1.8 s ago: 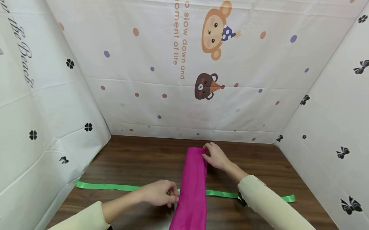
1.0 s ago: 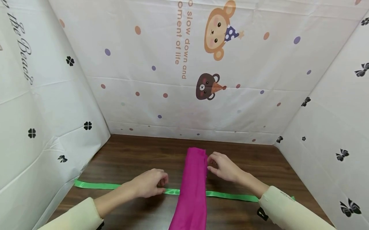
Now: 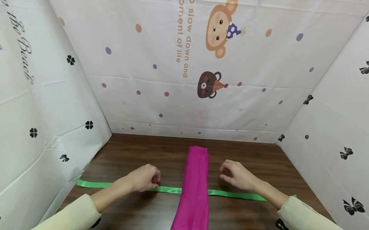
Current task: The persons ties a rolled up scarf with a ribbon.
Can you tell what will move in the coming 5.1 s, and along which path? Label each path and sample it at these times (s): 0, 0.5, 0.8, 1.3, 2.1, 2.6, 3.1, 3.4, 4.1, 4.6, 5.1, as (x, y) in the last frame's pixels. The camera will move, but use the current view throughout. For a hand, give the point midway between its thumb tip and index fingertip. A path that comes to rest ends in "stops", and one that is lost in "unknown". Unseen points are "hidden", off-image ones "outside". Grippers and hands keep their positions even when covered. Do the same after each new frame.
left hand: (157, 188) (155, 190) (153, 190) (150, 191) (148, 190) (147, 190) (146, 190) (147, 189) (148, 185) (147, 182) (151, 174)
right hand: (222, 177) (227, 183) (231, 187) (237, 193) (243, 197) (244, 197) (245, 197) (245, 197) (246, 195) (246, 191) (243, 186)

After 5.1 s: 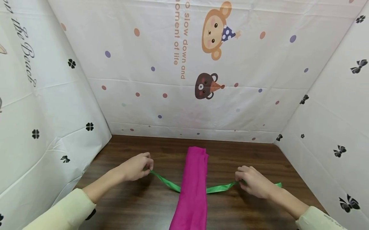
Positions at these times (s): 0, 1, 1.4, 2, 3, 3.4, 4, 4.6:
green satin ribbon: (176, 188) (176, 186) (176, 185) (177, 181) (181, 174) (183, 170) (196, 158) (196, 159)
left hand: (150, 174) (154, 169) (160, 164) (172, 158) (186, 153) (190, 155) (195, 156) (195, 155)
right hand: (241, 186) (236, 178) (228, 173) (217, 164) (208, 156) (205, 153) (201, 154) (200, 157)

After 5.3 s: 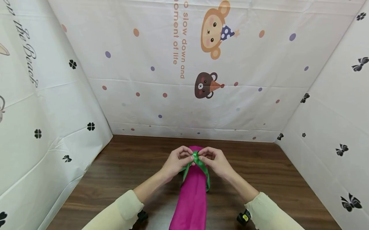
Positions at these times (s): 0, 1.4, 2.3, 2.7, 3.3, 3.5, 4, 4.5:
green satin ribbon: (196, 159) (196, 164) (192, 174) (191, 176) (192, 179) stops
left hand: (194, 157) (194, 163) (178, 165) (171, 166) (165, 168) (162, 168) (157, 169) (159, 174)
right hand: (200, 158) (203, 161) (214, 165) (218, 169) (223, 175) (224, 177) (226, 181) (225, 183)

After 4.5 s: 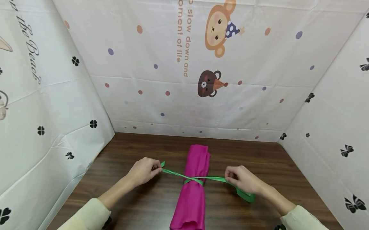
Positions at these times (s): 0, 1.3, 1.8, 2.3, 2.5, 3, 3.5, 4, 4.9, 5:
left hand: (161, 172) (163, 177) (165, 171) (169, 163) (170, 161) (170, 157) (169, 155) (173, 154) (180, 156) (181, 156)
right hand: (228, 182) (230, 180) (229, 177) (230, 174) (230, 174) (228, 170) (227, 164) (224, 159) (216, 155) (215, 155)

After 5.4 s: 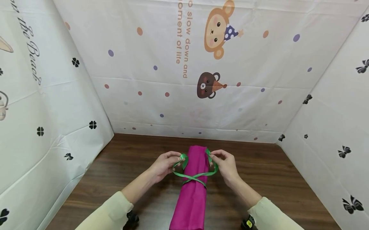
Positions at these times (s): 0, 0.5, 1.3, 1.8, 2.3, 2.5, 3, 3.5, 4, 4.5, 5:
green satin ribbon: (193, 178) (194, 177) (193, 178) (192, 168) (192, 168) (192, 167) (193, 167) (193, 167) (193, 167) (192, 170) (192, 170)
left hand: (182, 158) (185, 159) (191, 160) (193, 158) (193, 158) (192, 157) (193, 156) (191, 155) (192, 161) (192, 167) (191, 166)
right hand: (212, 156) (209, 157) (203, 157) (198, 159) (196, 161) (196, 161) (197, 159) (197, 162) stops

